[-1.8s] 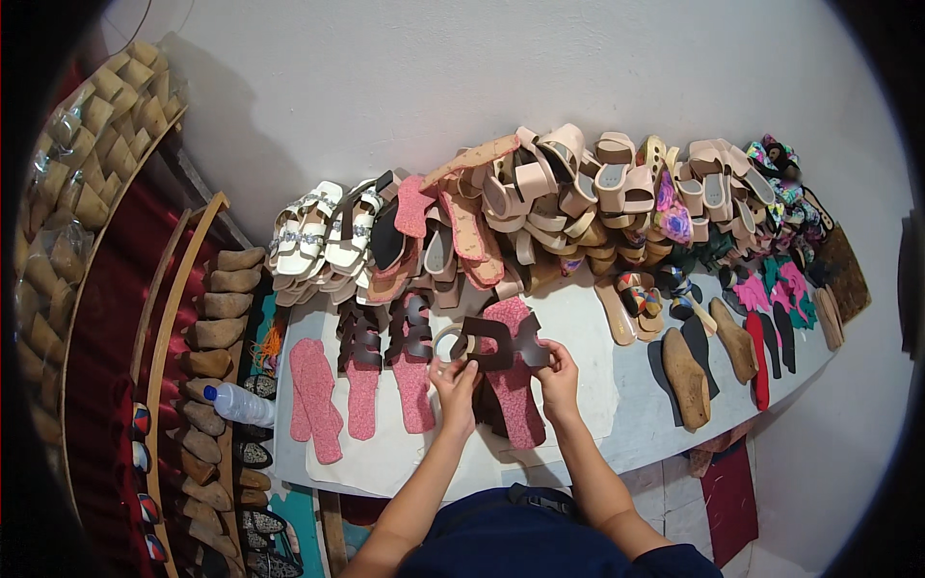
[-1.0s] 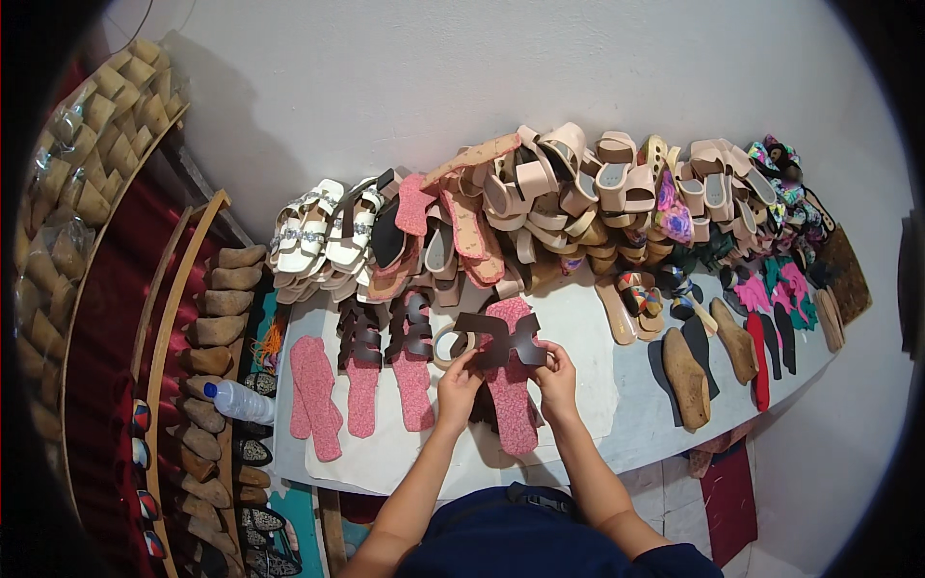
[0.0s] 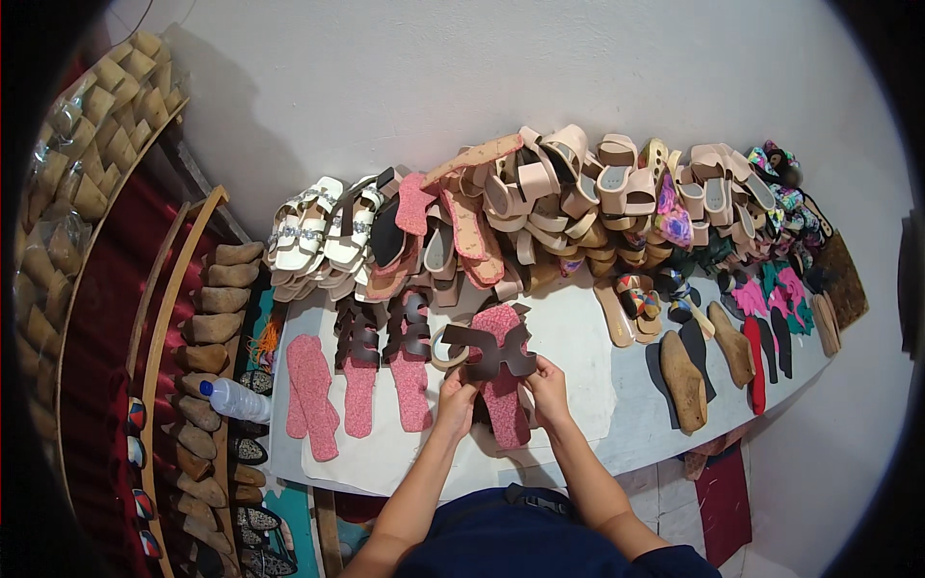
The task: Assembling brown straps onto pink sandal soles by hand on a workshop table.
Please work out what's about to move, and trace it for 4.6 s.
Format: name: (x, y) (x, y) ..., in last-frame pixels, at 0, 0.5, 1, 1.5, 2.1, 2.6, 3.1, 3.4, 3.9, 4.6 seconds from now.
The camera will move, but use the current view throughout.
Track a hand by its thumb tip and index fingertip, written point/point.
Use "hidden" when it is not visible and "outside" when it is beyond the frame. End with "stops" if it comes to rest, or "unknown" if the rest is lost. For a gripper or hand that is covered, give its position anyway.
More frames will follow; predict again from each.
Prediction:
pink sandal sole: (502, 376) (511, 377) (505, 379) (501, 379) (500, 382) (498, 379) (505, 383) (503, 387) (487, 399) (454, 403)
brown H-shaped strap: (500, 353) (505, 349) (501, 350) (497, 353) (492, 355) (493, 355) (509, 343) (504, 349) (501, 364) (452, 370)
left hand: (481, 378)/(480, 362) (450, 356)/(459, 344) (454, 345)/(455, 338) (466, 352)/(467, 343) (471, 358)/(477, 347) (466, 353)/(469, 337) (462, 366)/(466, 346) (488, 393)/(486, 377) (476, 395)/(473, 384) (437, 406)/(437, 395)
right hand: (520, 367)/(518, 352) (529, 360)/(524, 351) (522, 363)/(517, 355) (520, 363)/(515, 354) (517, 369)/(510, 362) (514, 368)/(509, 361) (522, 370)/(517, 359) (522, 380)/(517, 366) (535, 357)/(531, 334) (498, 355)/(491, 337)

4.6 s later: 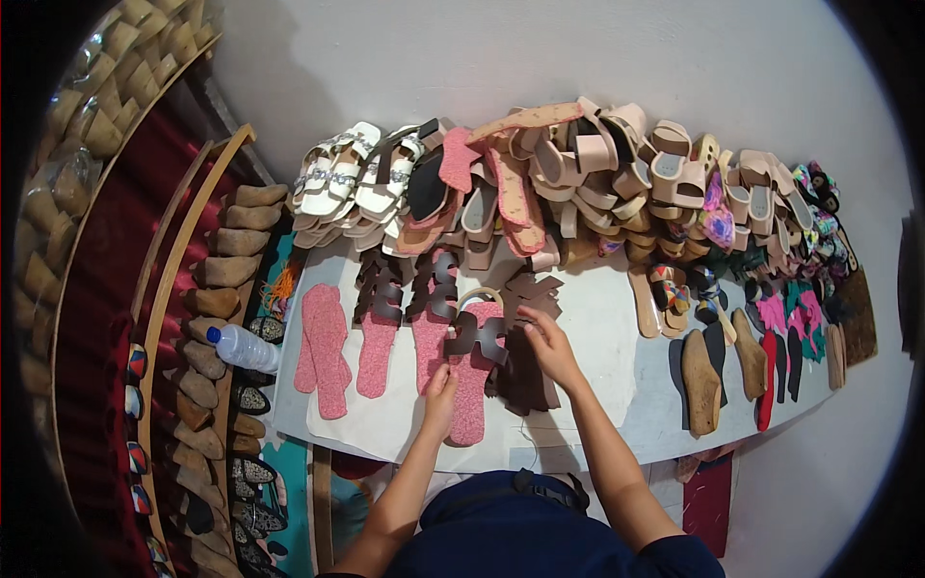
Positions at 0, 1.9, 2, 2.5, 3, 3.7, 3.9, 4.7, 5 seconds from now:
pink sandal sole: (473, 371) (414, 394) (413, 392) (425, 391) (421, 379) (440, 384) (440, 383) (432, 367) (424, 364)
brown H-shaped strap: (476, 337) (432, 378) (432, 377) (443, 375) (431, 348) (440, 350) (442, 348) (438, 336) (432, 335)
left hand: (456, 373)/(456, 361) (403, 383)/(407, 370) (405, 382)/(408, 370) (415, 383)/(416, 370) (408, 373)/(413, 371) (420, 376)/(421, 369) (417, 371)/(418, 367) (414, 364)/(411, 349) (400, 377)/(402, 361)
right hand: (528, 328)/(522, 309) (420, 349)/(429, 351) (416, 347)/(432, 352) (418, 344)/(441, 349) (467, 310)/(465, 301) (458, 402)/(460, 379) (456, 401)/(456, 378) (442, 388)/(446, 368) (439, 386)/(449, 361)

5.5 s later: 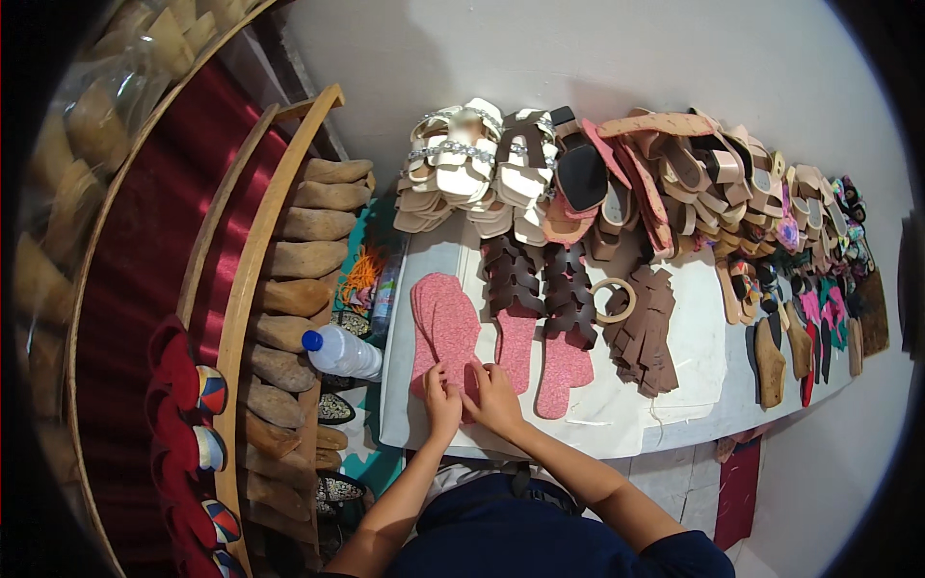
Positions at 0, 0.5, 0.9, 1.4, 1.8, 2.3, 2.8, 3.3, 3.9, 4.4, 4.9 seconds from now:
pink sandal sole: (458, 351) (458, 347) (499, 326) (600, 334) (627, 339) (632, 325) (638, 315) (643, 324) (640, 337) (676, 341) (676, 349)
brown H-shaped strap: hidden hidden hidden hidden hidden (649, 290) (680, 304) (694, 321) (691, 318) (692, 308) (683, 308)
left hand: (450, 386)/(444, 364) (454, 381)/(445, 365) (479, 354)/(496, 349) (595, 346)/(605, 339) (620, 344)/(634, 351) (619, 328)/(635, 335) (625, 319)/(641, 326) (623, 325)/(644, 332) (620, 337)/(640, 345) (658, 345)/(668, 345) (662, 351)/(664, 346)
right hand: (467, 395)/(478, 364) (460, 393)/(477, 354) (500, 386)/(517, 344) (633, 340)/(635, 322) (629, 308)/(627, 280) (639, 302)/(637, 297) (688, 292)/(681, 288) (706, 322)/(695, 313) (699, 316)/(692, 312) (701, 317)/(701, 305) (696, 328)/(707, 314)

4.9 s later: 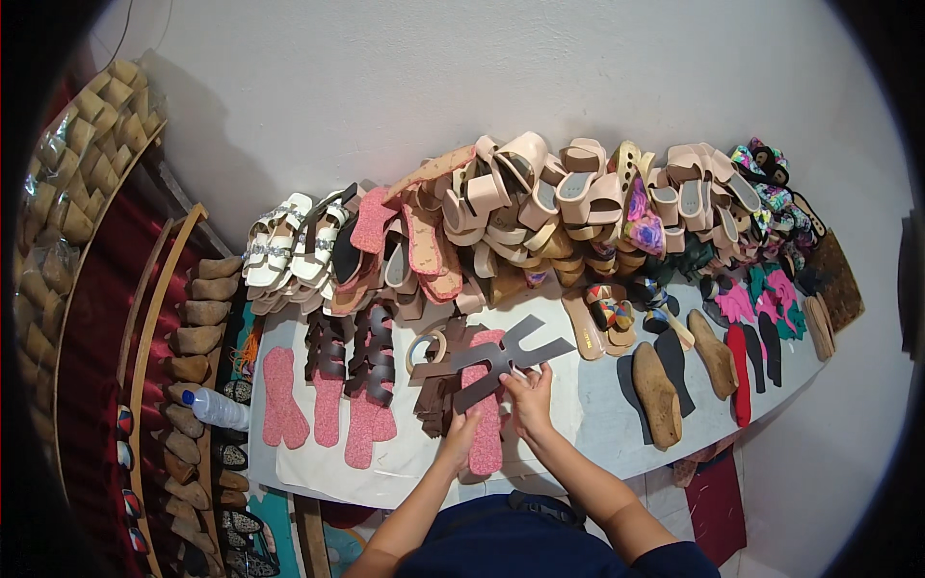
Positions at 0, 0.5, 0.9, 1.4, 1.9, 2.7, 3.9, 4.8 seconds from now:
pink sandal sole: (484, 402) (477, 408) (485, 414) (484, 409) (484, 409) (492, 407) (496, 402) (514, 404)
brown H-shaped strap: (496, 355) (485, 372) (493, 383) (484, 377) (487, 378) (493, 383) (500, 378) (510, 381)
left hand: (469, 404)/(487, 398) (464, 398)/(480, 396) (465, 396)/(490, 399) (458, 390)/(486, 391) (458, 392)/(484, 393) (465, 393)/(477, 386) (470, 390)/(480, 383) (458, 364)/(460, 361)
right hand: (505, 377)/(536, 356) (531, 375)/(553, 364) (522, 368)/(522, 357) (526, 358)/(523, 347) (526, 376)/(523, 353) (523, 377)/(518, 352) (522, 367)/(519, 355) (535, 365)/(529, 354)

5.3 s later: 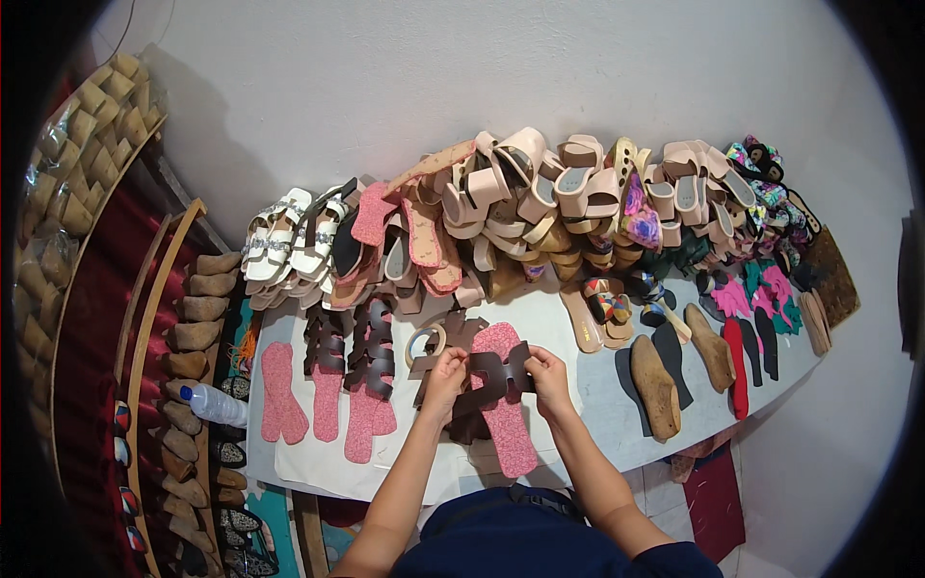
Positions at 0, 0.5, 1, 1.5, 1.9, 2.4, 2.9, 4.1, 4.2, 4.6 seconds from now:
pink sandal sole: (503, 402) (504, 398) (504, 399) (509, 392) (516, 389) (507, 394) (505, 395) (495, 386) stops
brown H-shaped strap: (502, 373) (502, 372) (501, 374) (509, 365) (518, 359) (508, 362) (503, 363) (492, 353) stops
left hand: (468, 362)/(467, 355) (473, 374)/(480, 364) (477, 375)/(482, 364) (475, 374)/(475, 364) (476, 389)/(469, 370) (491, 396)/(496, 381) (487, 391)/(490, 380) (480, 378)/(480, 371) stops
right hand: (524, 362)/(517, 350) (525, 361)/(519, 349) (523, 362)/(518, 350) (532, 356)/(524, 349) (541, 353)/(534, 346) (532, 355)/(525, 349) (526, 353)/(519, 346) (514, 380)/(512, 362) (514, 381)/(508, 364) (516, 373)/(513, 358)

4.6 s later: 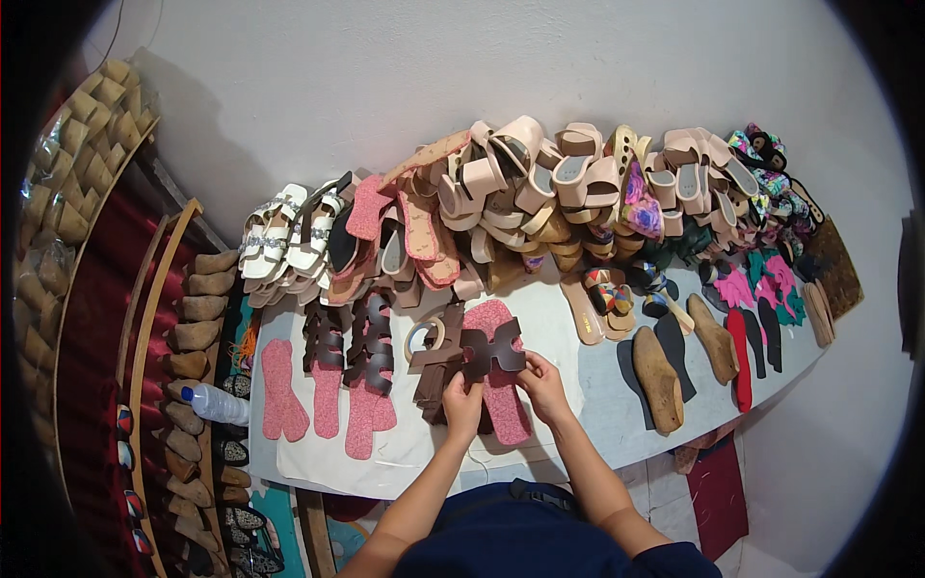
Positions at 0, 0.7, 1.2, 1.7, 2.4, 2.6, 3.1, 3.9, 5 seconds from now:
pink sandal sole: (497, 374) (492, 379) (438, 393) (370, 429) (350, 436) (341, 422) (337, 412) (336, 404) hidden
brown H-shaped strap: (493, 348) (490, 348) (436, 363) (367, 401) (347, 407) (341, 393) (334, 382) (331, 373) hidden
pink sandal sole: (285, 390) (285, 390) (285, 390) (285, 390) (285, 390) (285, 390) (285, 390) (284, 388) (323, 359)
left hand: (482, 376)/(482, 372) (482, 384)/(467, 365) (431, 424)/(430, 413) (364, 455)/(365, 443) (343, 458)/(347, 446) (335, 442)/(336, 430) (334, 432)/(333, 423) (297, 415)/(291, 403) (340, 391)/(337, 370)
right hand: (516, 367)/(513, 352) (505, 373)/(502, 356) (454, 391)/(446, 382) (382, 432)/(379, 424) (364, 460)/(368, 448) (352, 448)/(357, 435) (351, 433)/(355, 420) (307, 429)/(307, 412) (344, 415)/(347, 402)

